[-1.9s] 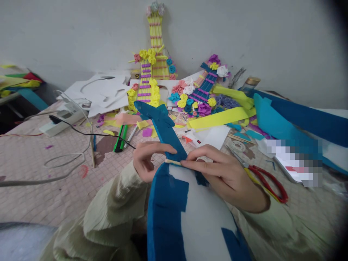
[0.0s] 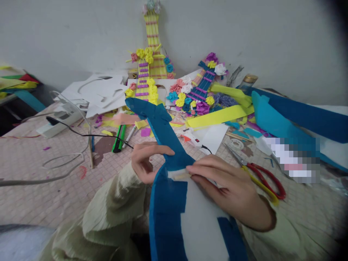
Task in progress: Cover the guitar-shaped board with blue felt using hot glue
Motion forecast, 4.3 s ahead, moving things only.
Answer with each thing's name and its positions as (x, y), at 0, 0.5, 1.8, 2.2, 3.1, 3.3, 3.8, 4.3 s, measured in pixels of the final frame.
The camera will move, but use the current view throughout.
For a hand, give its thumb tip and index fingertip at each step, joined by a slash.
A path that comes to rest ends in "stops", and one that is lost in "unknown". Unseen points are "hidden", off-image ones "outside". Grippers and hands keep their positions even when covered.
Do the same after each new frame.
guitar-shaped board with blue felt: (182, 197) (184, 199) (182, 200) (181, 201) (181, 203) (179, 202) (174, 196) (170, 180)
thin wooden stick: (185, 174) (181, 163) (184, 171) (176, 171) (188, 173) (175, 172) (208, 148) hidden
left hand: (169, 175)/(174, 155) (174, 169)/(177, 157) (175, 169)/(178, 159) (177, 173)/(179, 158) (175, 176)/(177, 160) (176, 176)/(178, 160) (161, 171)/(170, 158) (151, 161)/(167, 154)
right hand: (198, 178)/(187, 172) (192, 167)/(178, 163) (194, 172)/(179, 170) (193, 174)/(174, 174) (203, 176)/(186, 181) (191, 175)/(175, 178) (221, 154)/(209, 149) (213, 187)/(202, 182)

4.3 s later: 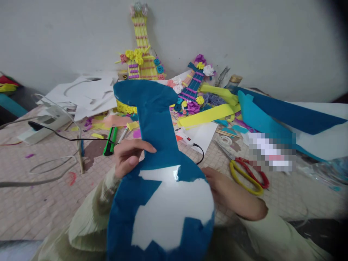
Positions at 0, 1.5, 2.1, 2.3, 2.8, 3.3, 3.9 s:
guitar-shaped board with blue felt: (162, 178) (168, 174) (171, 174) (173, 171) (173, 170) (173, 170) (155, 176)
white hot glue gun: (184, 138) (184, 138) (184, 138) (184, 138) hidden hidden (184, 115)
left hand: (140, 160)/(157, 153) (179, 163)/(172, 150) (171, 150)/(170, 151) (165, 142)/(161, 133) (168, 143)/(167, 134) (162, 140)/(159, 132) (146, 141)/(143, 133)
right hand: (203, 182)/(194, 178) (181, 162)/(186, 172) (181, 161)/(180, 168) (184, 152)/(178, 155) (188, 135)/(188, 140) (194, 131)/(193, 132) (190, 131)/(191, 134)

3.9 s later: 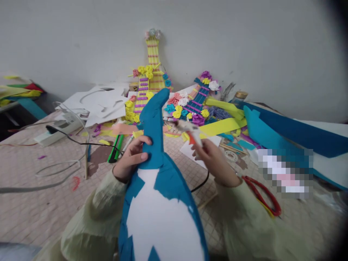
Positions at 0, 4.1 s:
guitar-shaped board with blue felt: (157, 192) (168, 202)
white hot glue gun: (189, 129) (237, 188)
left hand: (150, 155)/(147, 145) (164, 162)/(169, 155)
right hand: (194, 145)/(195, 149) (229, 182)/(222, 180)

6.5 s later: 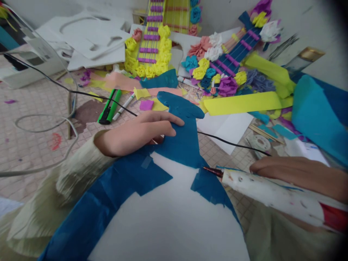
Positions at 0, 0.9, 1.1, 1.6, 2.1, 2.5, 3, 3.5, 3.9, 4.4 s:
guitar-shaped board with blue felt: (171, 194) (110, 174) (67, 179) (115, 192) (172, 188) (170, 178) (174, 178) (170, 175) (170, 175) (170, 172)
thin wooden stick: hidden (227, 190) (227, 190) (227, 190) (250, 146) (214, 135) (207, 150) (205, 153) (209, 155) (210, 148)
white hot glue gun: (280, 194) outside (241, 95) (227, 115) stops
left hand: (177, 130)/(185, 126) (131, 104)/(154, 77) (96, 94)/(130, 54) (130, 102)/(155, 61) (171, 117)/(182, 81) (177, 126)/(185, 105) (181, 130)/(187, 112) (180, 128)/(184, 109) (179, 127)/(182, 108) (179, 126)/(182, 106)
right hand: (278, 203)/(255, 180) (270, 118)/(269, 126) (221, 115)/(225, 117) (221, 137)/(220, 132) (259, 159)/(250, 156) (229, 138)/(216, 134) (226, 154)/(211, 152) (225, 154)/(211, 158) (227, 156)/(217, 165) (233, 152)/(218, 151)

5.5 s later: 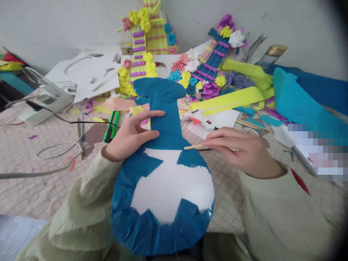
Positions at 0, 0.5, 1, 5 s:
guitar-shaped board with blue felt: (163, 168) (163, 167) (162, 168) (168, 182)
thin wooden stick: (199, 146) (199, 153) (200, 158) (287, 225)
left hand: (163, 132)/(165, 114) (163, 133)/(164, 114) (162, 133)/(164, 113) (148, 156)/(146, 130)
right hand: (215, 145)/(202, 148) (213, 151)/(203, 155) (215, 154)/(203, 159) outside/(312, 218)

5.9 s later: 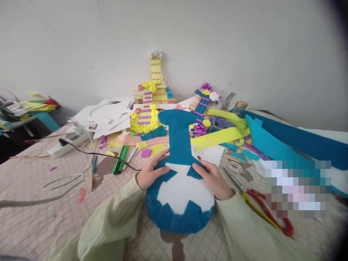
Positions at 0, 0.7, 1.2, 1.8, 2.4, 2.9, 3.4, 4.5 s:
guitar-shaped board with blue felt: (180, 176) (180, 176) (180, 174) (181, 172) hidden hidden (131, 230) (220, 221)
thin wooden stick: hidden hidden hidden hidden (233, 160) (231, 210) (182, 171) hidden
left hand: (171, 169)/(171, 150) (172, 166)/(174, 159) stops
right hand: (193, 164)/(187, 162) (193, 168)/(192, 174) (192, 168)/(191, 171) (193, 168)/(191, 171) (235, 165)/(227, 163) (227, 209)/(219, 207) (179, 170)/(177, 172) (264, 247)/(254, 230)

